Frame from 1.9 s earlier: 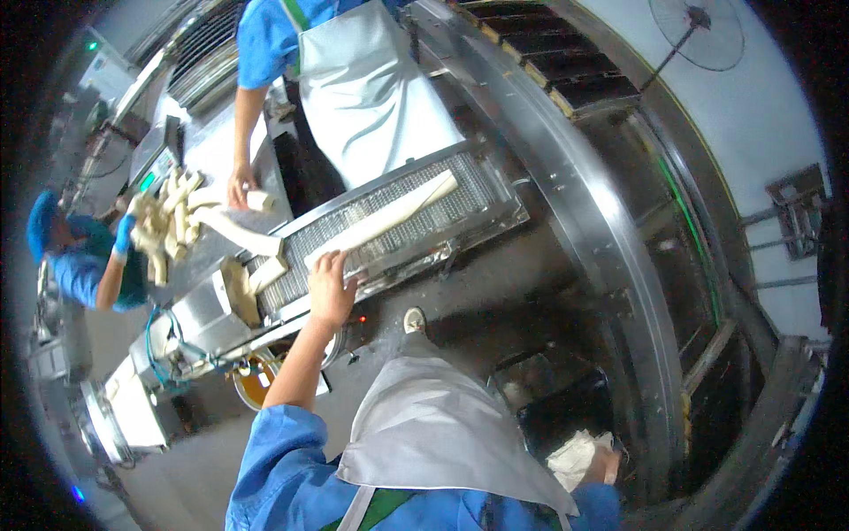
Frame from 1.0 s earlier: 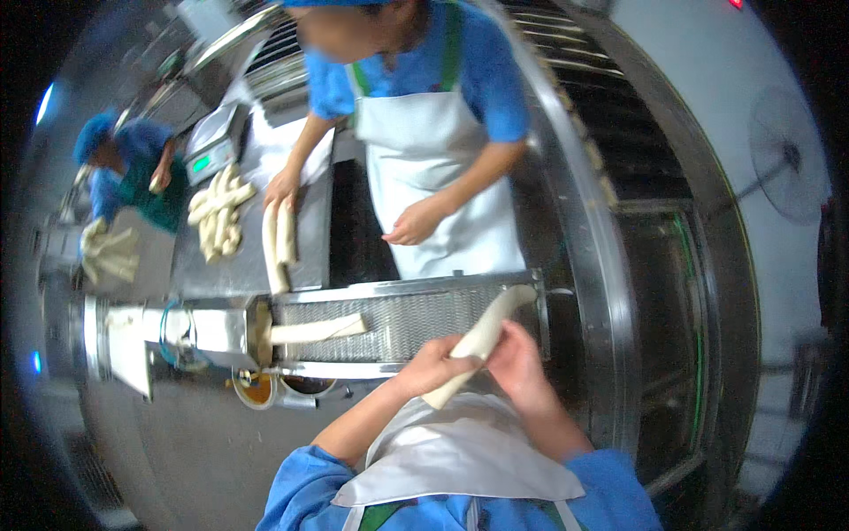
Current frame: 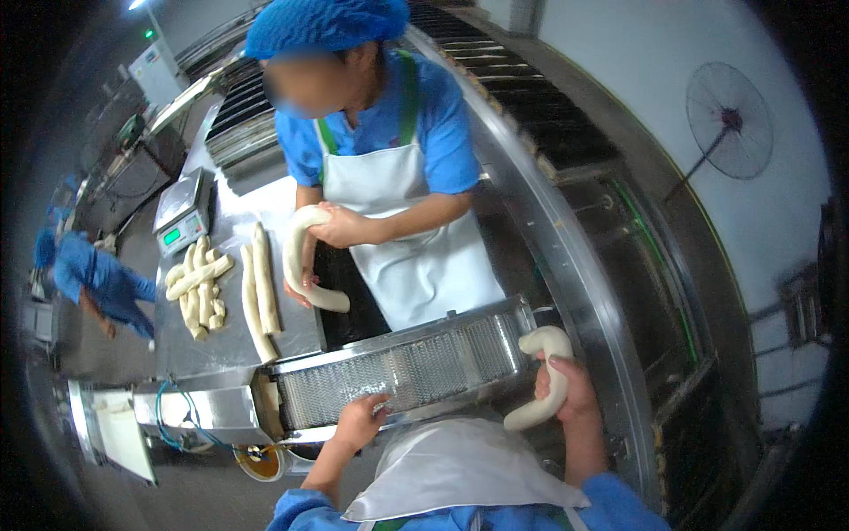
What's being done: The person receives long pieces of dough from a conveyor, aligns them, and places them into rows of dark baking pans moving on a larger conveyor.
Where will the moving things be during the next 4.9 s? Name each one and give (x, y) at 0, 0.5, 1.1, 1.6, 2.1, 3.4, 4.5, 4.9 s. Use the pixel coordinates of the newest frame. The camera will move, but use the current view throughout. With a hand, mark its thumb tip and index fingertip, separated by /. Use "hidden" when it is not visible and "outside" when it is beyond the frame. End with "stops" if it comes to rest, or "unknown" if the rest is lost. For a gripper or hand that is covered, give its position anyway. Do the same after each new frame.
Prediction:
long dough roll: (556, 378) (635, 372) (669, 318) (669, 302) (665, 293) (611, 204) stops
long dough roll: hidden (328, 401) (328, 401) (328, 401) (347, 394) (737, 298) (655, 258) (657, 251)
left hand: (385, 411)/(386, 398) (408, 417)/(405, 405) (407, 428)/(412, 415) (395, 430)/(389, 408) (334, 411)/(324, 393) (534, 414)/(546, 380) (427, 421)/(423, 414) (425, 410)/(420, 403)
right hand: (555, 358)/(540, 356) (641, 359)/(631, 357) (641, 326)/(644, 327) (646, 306)/(655, 300) (637, 301)/(644, 291) (628, 324)/(621, 301) (606, 274)/(612, 277) (610, 273)/(613, 274)

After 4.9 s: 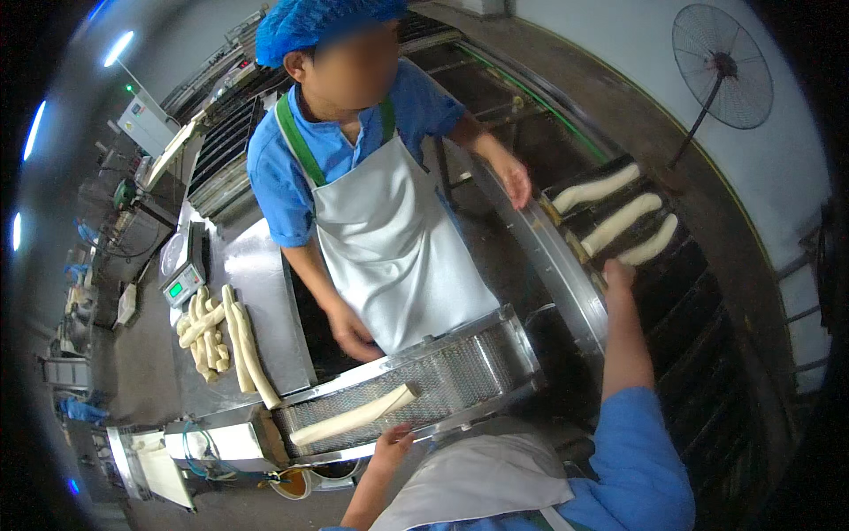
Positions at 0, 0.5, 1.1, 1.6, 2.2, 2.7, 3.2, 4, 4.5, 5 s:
long dough roll: (650, 244) (639, 240) (607, 222) (607, 222) (607, 222) (607, 222) (607, 222) (607, 222) (607, 222) hidden
long dough roll: (353, 416) (353, 416) (430, 386) (465, 375) (536, 364) (487, 131) stops
long dough roll: hidden hidden hidden hidden hidden hidden (291, 421) (291, 421) (311, 422) (310, 449)
left hand: (413, 434)/(411, 427) (420, 436)/(417, 427) (390, 427)/(382, 401) (414, 415)/(408, 393) (468, 427)/(475, 399) (422, 430)/(420, 410) (422, 431)/(421, 416) (394, 444)/(389, 427) (354, 436)/(343, 410) (416, 430)/(413, 414)
right hand: (608, 264)/(612, 264) (602, 262)/(605, 266) (567, 308)/(580, 287) (476, 407)/(477, 400) (534, 335)/(528, 320) (551, 244)/(558, 231) (481, 387)/(482, 380) (413, 436)/(411, 440) (517, 443)/(514, 448) (423, 422)/(410, 406)

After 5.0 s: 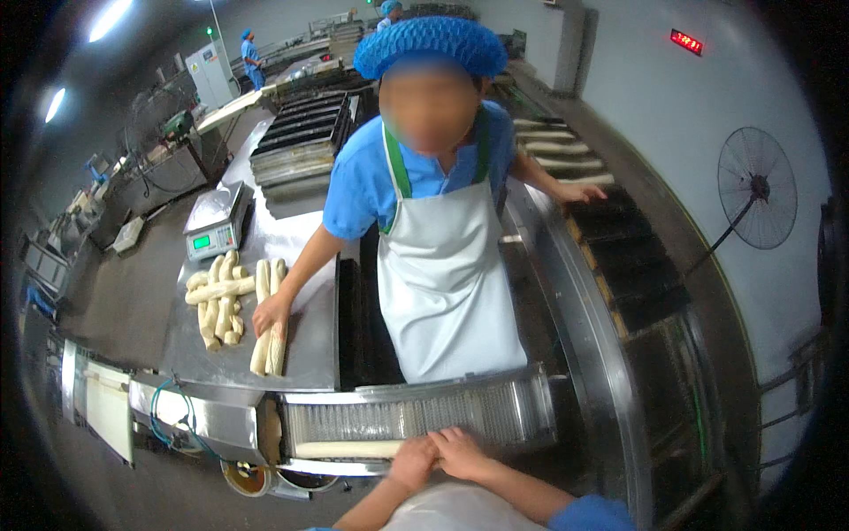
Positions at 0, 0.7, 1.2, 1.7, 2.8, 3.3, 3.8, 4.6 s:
long dough roll: (361, 450) (402, 467) (418, 466) (454, 450) (427, 445) (443, 448) (464, 446) (581, 433)
long dough roll: hidden (320, 424) (320, 424) (320, 424) (395, 431) (423, 428) (453, 422) (585, 419)
left hand: (435, 457)/(438, 441) (425, 458)/(420, 444) (389, 476)/(385, 464) (399, 467)/(395, 453) (372, 460)/(370, 445) (394, 461)/(398, 447) (411, 470)/(417, 452) (560, 429)/(557, 404)
right hand: (443, 451)/(434, 433) (477, 450)/(477, 434) (480, 450)/(477, 438) (503, 454)/(505, 445) (484, 439)/(477, 430) (489, 442)/(486, 429) (506, 449)/(504, 436) (608, 463)/(598, 448)

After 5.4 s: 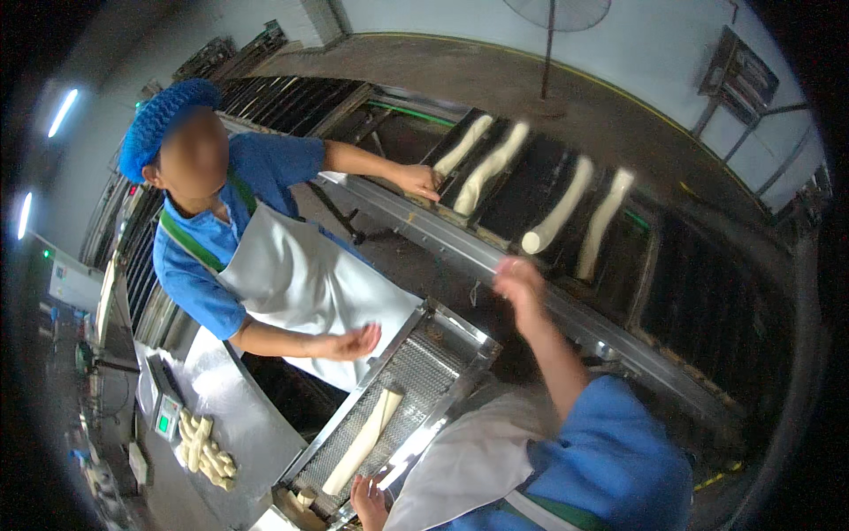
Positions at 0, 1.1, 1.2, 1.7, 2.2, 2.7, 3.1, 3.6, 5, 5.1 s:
long dough roll: (605, 223) (563, 195) (563, 196) (206, 241) stops
long dough roll: (305, 498) (305, 498) (305, 498) (305, 498) (324, 446) (331, 439) (345, 450) (362, 446) (356, 472) (356, 472)
left hand: (371, 482)/(371, 478) (394, 465)/(390, 461) (392, 460)/(389, 457) (391, 463)/(385, 459) (370, 458)/(353, 443) (387, 442)/(369, 426) (408, 447)/(392, 431) (397, 457)/(387, 445) (400, 465)/(389, 457) (400, 465)/(389, 458)
right hand: (505, 275)/(505, 263) (556, 230)/(567, 219) (558, 230)/(566, 220) (504, 313)/(502, 295) (498, 356)/(492, 346) (460, 380)/(449, 374) (436, 403)/(422, 397) (460, 394)/(448, 387) (467, 392)/(461, 385) (467, 392)/(461, 385)

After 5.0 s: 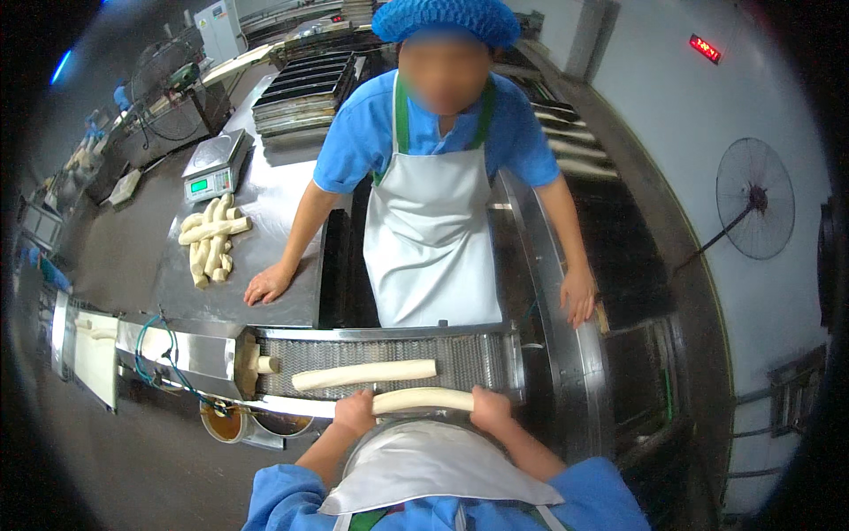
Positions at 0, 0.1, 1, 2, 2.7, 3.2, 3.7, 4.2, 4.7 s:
long dough roll: (422, 398) (422, 398) (434, 395) (480, 349) (507, 361) (521, 377) (552, 424) (699, 497) (665, 380)
long dough roll: (365, 374) (365, 374) (455, 366) (535, 365) (580, 377) (608, 396) (637, 449) (748, 496) (709, 461)
left hand: (371, 414)/(368, 401) (371, 414)/(367, 401) (376, 412)/(384, 400) (419, 338)/(443, 352) (454, 330)/(478, 353) (482, 347)/(490, 371) (544, 387)/(525, 398) (716, 440)/(715, 419) (536, 421)/(547, 412)
right hand: (476, 409)/(477, 400) (477, 408)/(477, 400) (475, 395)/(468, 381) (529, 382)/(496, 378) (546, 392)/(517, 393) (524, 415)/(507, 405) (538, 461)/(534, 448) outside/(638, 518) (642, 484)/(642, 482)

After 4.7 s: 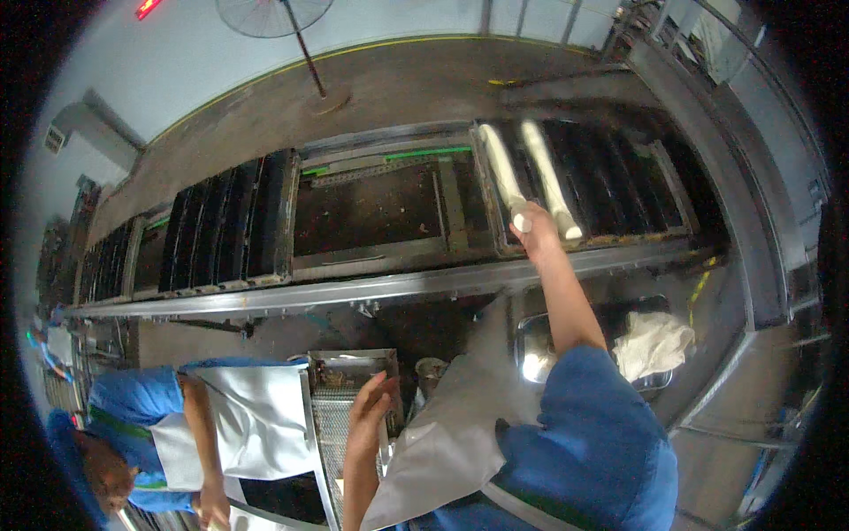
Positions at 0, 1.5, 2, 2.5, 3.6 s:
long dough roll: (503, 173) (256, 331) stops
long dough roll: hidden (331, 463) (326, 451) (291, 419) (340, 203)
left hand: (388, 396)/(383, 374) (370, 480)/(346, 477) (377, 445)/(372, 430) (371, 469)/(361, 455) (378, 474)/(367, 469)
right hand: (525, 206)/(523, 201) (398, 363)/(382, 357) (374, 413)/(372, 411) (352, 362)/(343, 359) (366, 218)/(369, 213)

